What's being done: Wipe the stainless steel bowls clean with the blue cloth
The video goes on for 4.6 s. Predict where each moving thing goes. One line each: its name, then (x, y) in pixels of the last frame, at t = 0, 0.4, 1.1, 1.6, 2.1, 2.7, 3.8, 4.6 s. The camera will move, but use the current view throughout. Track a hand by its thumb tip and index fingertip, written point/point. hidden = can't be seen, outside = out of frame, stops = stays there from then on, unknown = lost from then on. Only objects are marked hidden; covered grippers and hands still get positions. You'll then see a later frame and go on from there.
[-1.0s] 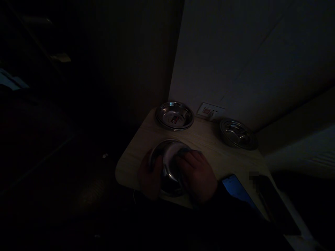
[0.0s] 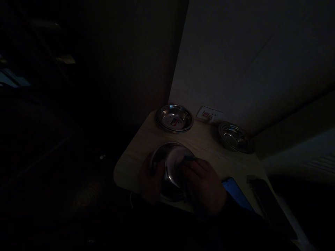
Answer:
blue cloth: (187, 166) (185, 167) (185, 162) (184, 168) (183, 161) (205, 162) (219, 159) (205, 169)
right hand: (181, 167)/(176, 164) (183, 166)/(178, 163) (183, 164)/(177, 161) (180, 162)/(175, 159) (182, 153)/(178, 152) (206, 147)/(200, 146) (230, 165)/(220, 160) (204, 178)/(198, 169)

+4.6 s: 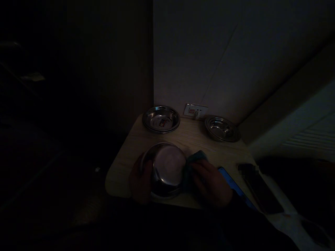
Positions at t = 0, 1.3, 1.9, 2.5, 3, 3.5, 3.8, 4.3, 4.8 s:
blue cloth: (194, 165) (180, 160) (175, 158) (185, 160) (180, 160) (176, 159) (174, 159) (179, 161) (185, 162)
right hand: (194, 173)/(187, 165) (172, 181)/(164, 175) (173, 182)/(165, 178) (179, 182)/(172, 176) (179, 184)/(172, 179) (176, 185)/(170, 180) (173, 184)/(167, 179) (176, 184)/(169, 180) (179, 185)/(171, 179)

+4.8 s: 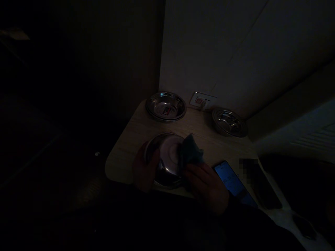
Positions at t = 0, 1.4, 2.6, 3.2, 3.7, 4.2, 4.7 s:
blue cloth: (191, 153) (177, 147) (177, 140) (199, 160) (198, 163) (201, 162) (192, 157)
left hand: (156, 148)/(152, 142) (156, 151)/(151, 143) (154, 150)/(152, 143) (152, 149)/(152, 141) (151, 152)/(149, 147) (154, 150)/(148, 144) (153, 149)/(148, 144)
right hand: (183, 175)/(175, 169) (169, 167)/(162, 162) (165, 155)/(157, 154) (197, 168)/(192, 164) (194, 173)/(188, 168) (193, 181)/(184, 172) (183, 179)/(173, 175)

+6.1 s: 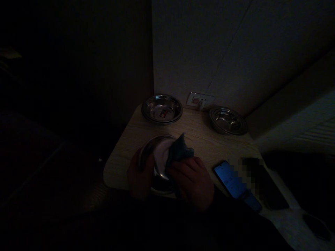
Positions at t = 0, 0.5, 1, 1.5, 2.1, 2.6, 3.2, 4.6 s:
blue cloth: (179, 152) (183, 153) (177, 144) (177, 144) (175, 144) (190, 148) (181, 145) (183, 154)
right hand: (176, 177)/(169, 172) (174, 175)/(167, 170) (170, 164)/(166, 160) (168, 165)/(164, 161) (168, 163)/(164, 161) (180, 161)/(175, 157) (171, 164)/(166, 162) (172, 164)/(167, 162)

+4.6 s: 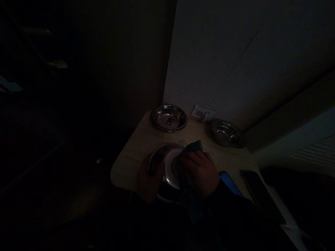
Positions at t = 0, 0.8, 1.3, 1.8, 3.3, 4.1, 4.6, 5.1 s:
blue cloth: (188, 160) (184, 161) (185, 161) (202, 171) (193, 165) (184, 156) (194, 159) (189, 158)
right hand: (179, 169)/(174, 167) (176, 168)/(172, 167) (178, 169)/(173, 167) (209, 159)/(204, 158) (186, 183)/(181, 173) (180, 173)/(178, 168) (183, 171)/(180, 167) (180, 172)/(178, 167)

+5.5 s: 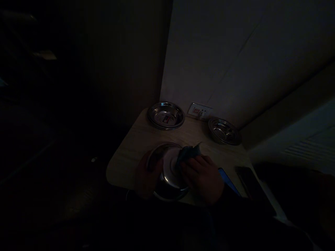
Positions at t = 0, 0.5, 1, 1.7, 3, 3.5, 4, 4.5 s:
blue cloth: (187, 155) (180, 154) (189, 167) (180, 167) (179, 164) (204, 187) (212, 189) (193, 167)
left hand: (160, 158)/(156, 151) (160, 158)/(157, 151) (160, 156)/(157, 150) (161, 156)/(158, 151) (161, 156)/(159, 151) (162, 153)/(160, 150) (160, 154)/(155, 149) (155, 151)/(155, 150)
right hand: (177, 167)/(176, 163) (175, 170)/(173, 165) (181, 185)/(176, 178) (174, 186)/(169, 181) (172, 185)/(169, 180) (211, 181)/(206, 179) (220, 176)/(217, 176) (189, 182)/(186, 174)

